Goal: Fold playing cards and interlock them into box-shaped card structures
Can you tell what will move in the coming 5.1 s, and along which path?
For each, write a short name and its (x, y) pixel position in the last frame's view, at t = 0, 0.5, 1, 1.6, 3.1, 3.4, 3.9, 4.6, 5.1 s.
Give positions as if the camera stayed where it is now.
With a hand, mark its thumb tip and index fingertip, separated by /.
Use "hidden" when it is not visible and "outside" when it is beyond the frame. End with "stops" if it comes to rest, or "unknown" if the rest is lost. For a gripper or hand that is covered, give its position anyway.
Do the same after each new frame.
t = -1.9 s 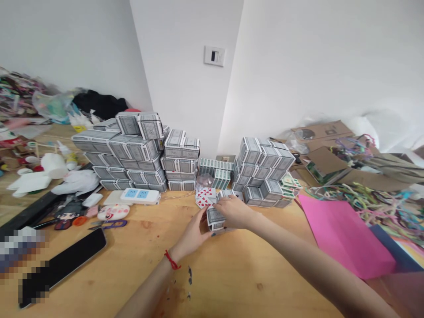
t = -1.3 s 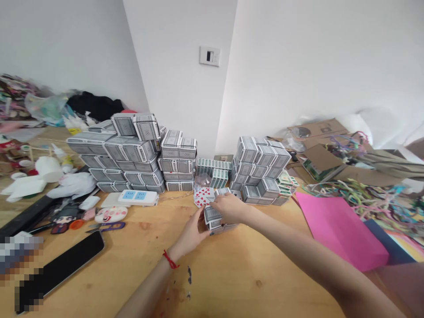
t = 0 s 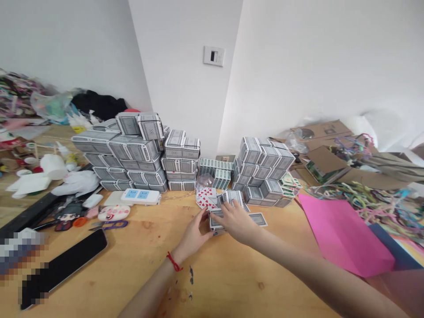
small grey playing-card box structure: (224, 215) (224, 215) (224, 215) (224, 215) (232, 220) stops
left hand: (213, 233)/(207, 208) (213, 233)/(209, 209) (213, 235)/(209, 210) (213, 235)/(210, 211) (216, 242)/(217, 222) stops
right hand: (224, 223)/(212, 214) (220, 223)/(214, 216) (220, 226)/(214, 221) (220, 228)/(213, 222) (229, 246)/(220, 236) stops

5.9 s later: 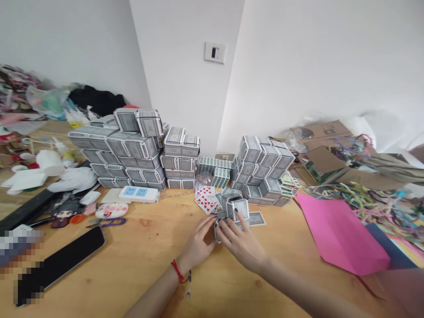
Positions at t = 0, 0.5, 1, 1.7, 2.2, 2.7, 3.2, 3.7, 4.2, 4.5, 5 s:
small grey playing-card box structure: (232, 217) (233, 218) (232, 217) (226, 211) (227, 209) (232, 208) (231, 208) (231, 208) (229, 212) (229, 213) (224, 216)
left hand: (214, 238)/(216, 219) (215, 238)/(218, 220) (214, 239)/(216, 220) (210, 228)/(214, 208) (222, 227)/(223, 210) (224, 224)/(225, 210) (226, 224)/(226, 208) (226, 225)/(225, 210) (222, 190)/(224, 191) (223, 196)/(226, 195) (212, 221)/(209, 214)
right hand: (225, 239)/(217, 229) (224, 239)/(218, 232) (227, 241)/(215, 231) (241, 221)/(241, 205) (241, 222)/(241, 208) (241, 214)/(241, 211) (242, 215)/(242, 212) (239, 215)/(240, 212) (240, 218)/(241, 216) (246, 213)/(245, 208) (235, 211)/(234, 200)

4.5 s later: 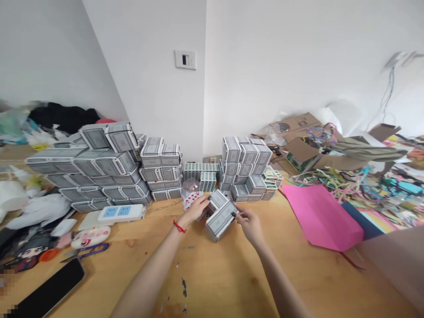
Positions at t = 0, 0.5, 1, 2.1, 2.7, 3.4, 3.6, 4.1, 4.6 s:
left hand: (211, 200)/(214, 198) (202, 228)/(199, 221) (205, 225)/(209, 211) (205, 223)/(212, 216) (204, 225)/(209, 217) (202, 228)/(209, 220) (203, 229)/(210, 220) (208, 227)/(215, 221) (209, 229)/(215, 223)
right hand: (235, 213)/(234, 208) (223, 214)/(222, 202) (222, 233)/(222, 212) (221, 233)/(222, 211) (221, 233)/(220, 211) (219, 229)/(220, 213) stops

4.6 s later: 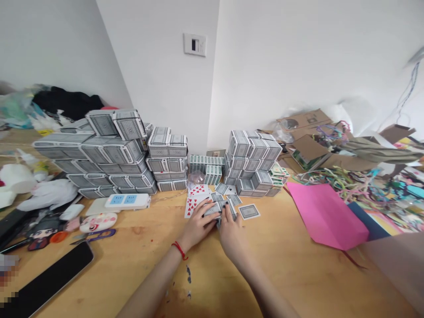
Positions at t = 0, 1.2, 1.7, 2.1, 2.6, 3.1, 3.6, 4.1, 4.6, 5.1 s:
small grey playing-card box structure: (220, 209) (209, 214) (209, 215) (209, 217) (211, 219) (211, 217) (216, 216) (210, 214) (210, 212) (209, 210)
left hand: (214, 221)/(221, 216) (214, 220)/(212, 210) (211, 220)/(210, 212) (213, 220)/(211, 209) (215, 222)/(213, 211) (214, 222)/(210, 211) (218, 225)/(209, 212) (211, 221)/(205, 210) (211, 219)/(205, 207) (208, 216)/(209, 209)

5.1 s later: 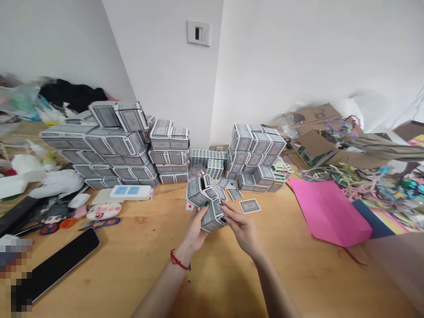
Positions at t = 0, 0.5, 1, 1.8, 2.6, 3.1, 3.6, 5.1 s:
small grey playing-card box structure: (209, 202) (208, 203) (211, 203) (211, 203) (217, 221) (212, 226) stops
left hand: (208, 208)/(210, 202) (208, 206)/(211, 202) (210, 207)/(214, 206) (205, 208)/(210, 205) (218, 226)/(214, 197) (212, 225)/(213, 210) (213, 223)/(215, 214) (211, 222)/(213, 216)
right hand: (226, 219)/(220, 207) (227, 223)/(218, 210) (222, 228)/(220, 208) (232, 225)/(234, 206) (227, 218)/(232, 196) (221, 229)/(224, 202) (225, 226)/(224, 202) (226, 225)/(227, 201)

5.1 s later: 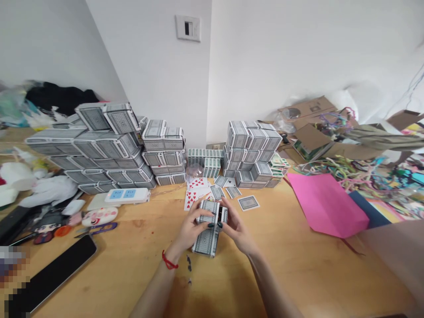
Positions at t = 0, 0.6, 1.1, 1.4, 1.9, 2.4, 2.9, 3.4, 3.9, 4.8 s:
right hand: (224, 225)/(224, 200) (223, 224)/(223, 200) (222, 230)/(223, 214) (225, 228)/(221, 228) (227, 225)/(220, 228) (224, 224)/(217, 226) (225, 226)/(224, 207) (223, 227)/(222, 211) (223, 230)/(223, 213) (223, 231)/(224, 210)

